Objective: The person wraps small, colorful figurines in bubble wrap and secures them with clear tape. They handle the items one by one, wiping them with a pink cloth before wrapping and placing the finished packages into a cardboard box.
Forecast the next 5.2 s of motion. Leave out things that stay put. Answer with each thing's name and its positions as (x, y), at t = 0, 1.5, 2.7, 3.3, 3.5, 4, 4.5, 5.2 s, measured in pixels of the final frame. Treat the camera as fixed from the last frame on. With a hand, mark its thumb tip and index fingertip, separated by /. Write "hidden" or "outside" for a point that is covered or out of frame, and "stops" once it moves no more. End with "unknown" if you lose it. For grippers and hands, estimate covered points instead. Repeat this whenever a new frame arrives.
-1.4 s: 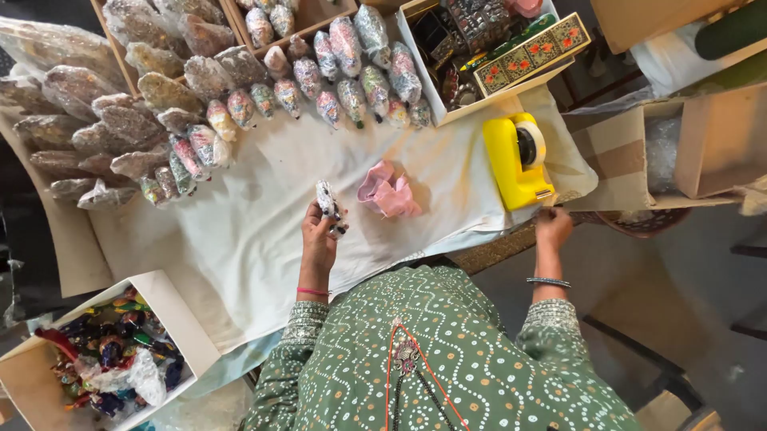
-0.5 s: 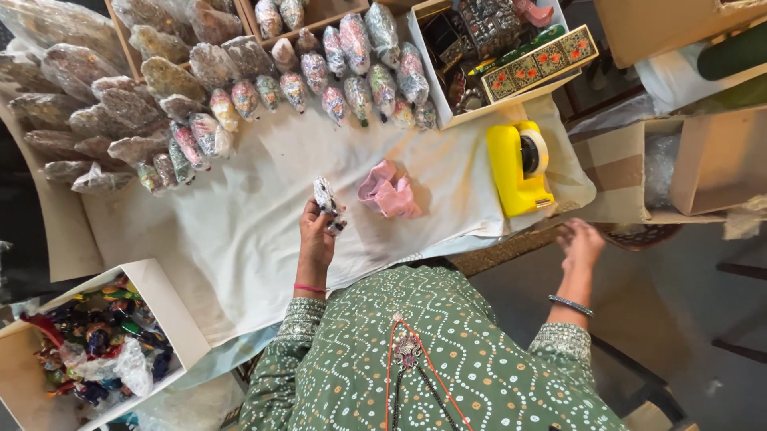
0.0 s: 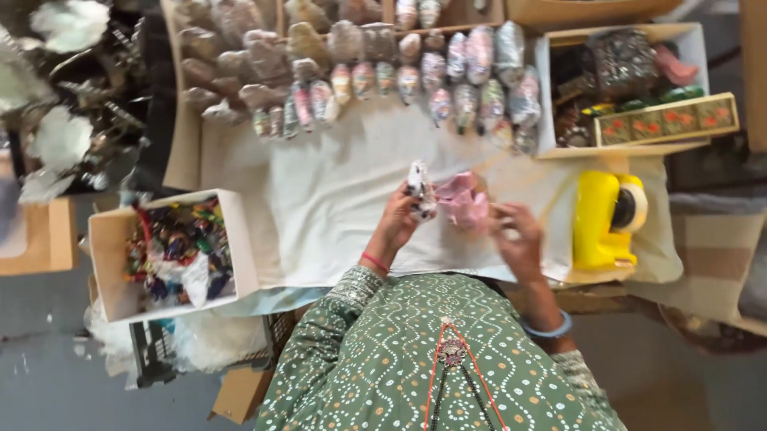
small bubble-wrapped figurine: (421, 189) (395, 188) (407, 193) (415, 180) (415, 182) (426, 193) (428, 197) (433, 191)
left hand: (419, 200)/(425, 178) (408, 191)/(395, 180) (413, 197)/(412, 187) (423, 201)/(413, 170) (415, 196)/(412, 172) (417, 204)/(432, 187) (424, 208)/(436, 197) (425, 202)/(430, 184)
right hand: (491, 222)/(493, 205) (410, 213)/(408, 207) (421, 218)/(422, 199) (428, 201)/(432, 198) (421, 213)/(419, 195) (432, 202)/(433, 198) (433, 203)/(440, 193) (435, 202)/(433, 194)

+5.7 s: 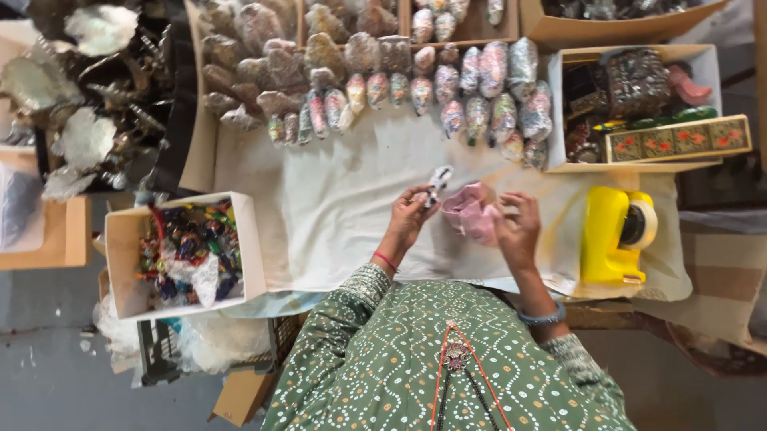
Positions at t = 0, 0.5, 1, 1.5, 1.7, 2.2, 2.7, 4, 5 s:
small bubble-wrapped figurine: (437, 186) (431, 176) (430, 176) (435, 177) (437, 179) (444, 181) (461, 185) stops
left hand: (425, 196)/(428, 187) (419, 188)/(420, 179) (419, 187)/(420, 178) (423, 188)/(424, 179) (426, 189)/(427, 179) (430, 191)/(431, 183) (448, 201)/(453, 193) (450, 203)/(460, 188) (451, 199)/(458, 188)
right hand: (493, 211)/(502, 195) (670, 285)/(669, 283) (662, 282)/(662, 278) (644, 259)/(644, 257) (654, 262)/(654, 262) (639, 283)/(635, 286) (558, 246)/(555, 248) (478, 196)/(479, 187) (475, 203)/(474, 199)

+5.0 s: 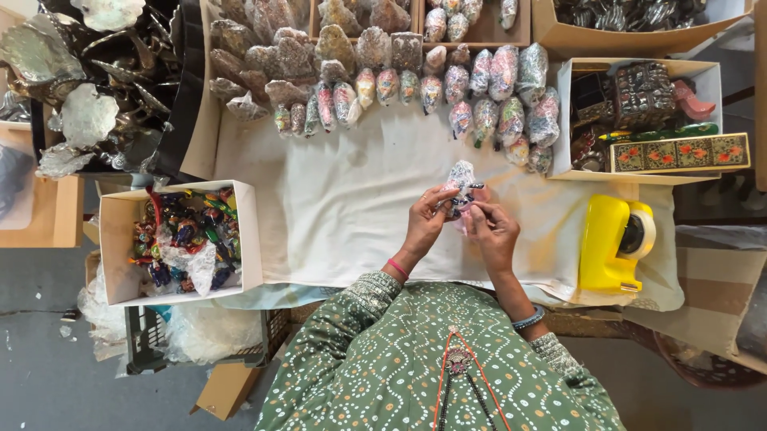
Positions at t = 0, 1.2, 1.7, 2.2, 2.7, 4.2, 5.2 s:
small bubble-wrapped figurine: (461, 187) (464, 195) (455, 192) (449, 190) (448, 189) (422, 183) (423, 183)
left hand: (451, 202)/(459, 191) (448, 203)/(456, 190) (436, 201)/(443, 189) (436, 200)/(441, 187) (418, 190)/(443, 186) (429, 197)/(423, 188) (431, 197)/(424, 188)
right hand: (475, 207)/(474, 203) (466, 203)/(469, 209) (458, 203)/(462, 210) (452, 216)/(456, 200) (448, 214)/(454, 197) (659, 300)/(660, 298) (658, 280)/(656, 282)

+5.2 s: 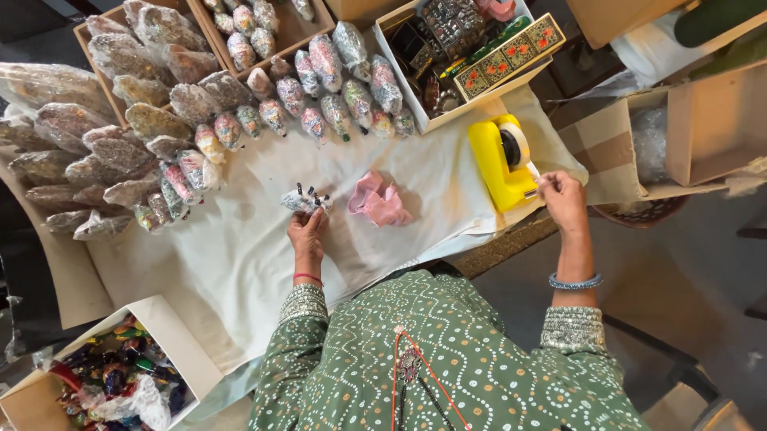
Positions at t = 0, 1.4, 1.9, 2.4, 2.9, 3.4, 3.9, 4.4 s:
small bubble-wrapped figurine: (304, 200) (288, 199) (277, 201) (279, 203) (283, 202) (279, 196) (277, 200) (283, 202)
left hand: (318, 210)/(309, 204) (305, 203)/(299, 200) (299, 203)/(287, 202) (302, 204)/(287, 208) (303, 203)/(290, 204) (291, 208)/(288, 200) (291, 206)/(291, 199) (295, 210)/(298, 202)
right hand: (539, 180)/(540, 181) (321, 202)/(320, 196) (310, 183)/(311, 184) (308, 191)/(316, 190) (309, 197)/(315, 189) (299, 201)/(303, 184) (302, 214)/(300, 195) (306, 210)/(301, 203)

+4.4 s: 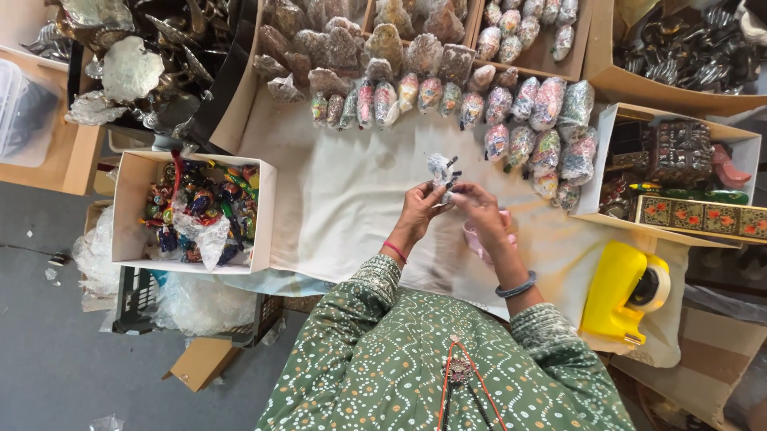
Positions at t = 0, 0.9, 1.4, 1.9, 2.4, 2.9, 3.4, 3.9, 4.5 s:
small bubble-wrapped figurine: (442, 174) (459, 188) (459, 178) (465, 176) (465, 172) (572, 34) (574, 29) stops
left hand: (443, 187)/(447, 182) (458, 216)/(448, 174) (412, 202)/(400, 184) (415, 206)/(403, 188) (416, 204)/(405, 185) (419, 202)/(408, 184) (423, 204)/(412, 186) stops
right hand: (459, 194)/(458, 185) (456, 191)/(465, 181) (467, 189)/(460, 171) (462, 199)/(471, 185) (450, 183)/(457, 177) (569, 51)/(586, 45) (557, 45)/(574, 38) (554, 48)/(574, 39) (555, 49)/(571, 47)

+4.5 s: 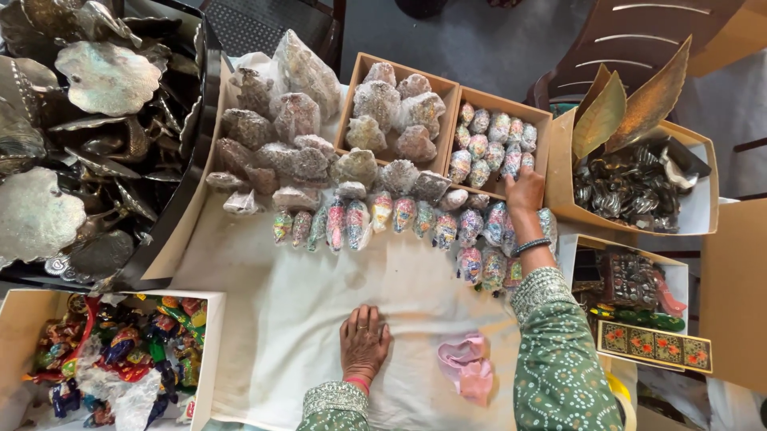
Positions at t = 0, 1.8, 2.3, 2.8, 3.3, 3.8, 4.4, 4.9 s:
small bubble-wrapped figurine: (526, 163) (600, 223) (600, 223) (600, 223) hidden hidden hidden hidden
pink cloth: (466, 366) (481, 348) (474, 342) (483, 341) (488, 349) (483, 331) (480, 316) (478, 314)
loose piece of bubble wrap: (126, 393) (126, 393) (126, 393) (126, 393) (126, 393) (126, 393) (188, 350) (195, 351)
right hand: (505, 174)/(519, 174) (470, 359)/(489, 336) (466, 353)/(480, 335) (473, 356)/(486, 337) (481, 358)/(490, 345) (470, 340)/(482, 330) (468, 328)/(483, 320) (467, 326)/(481, 319)

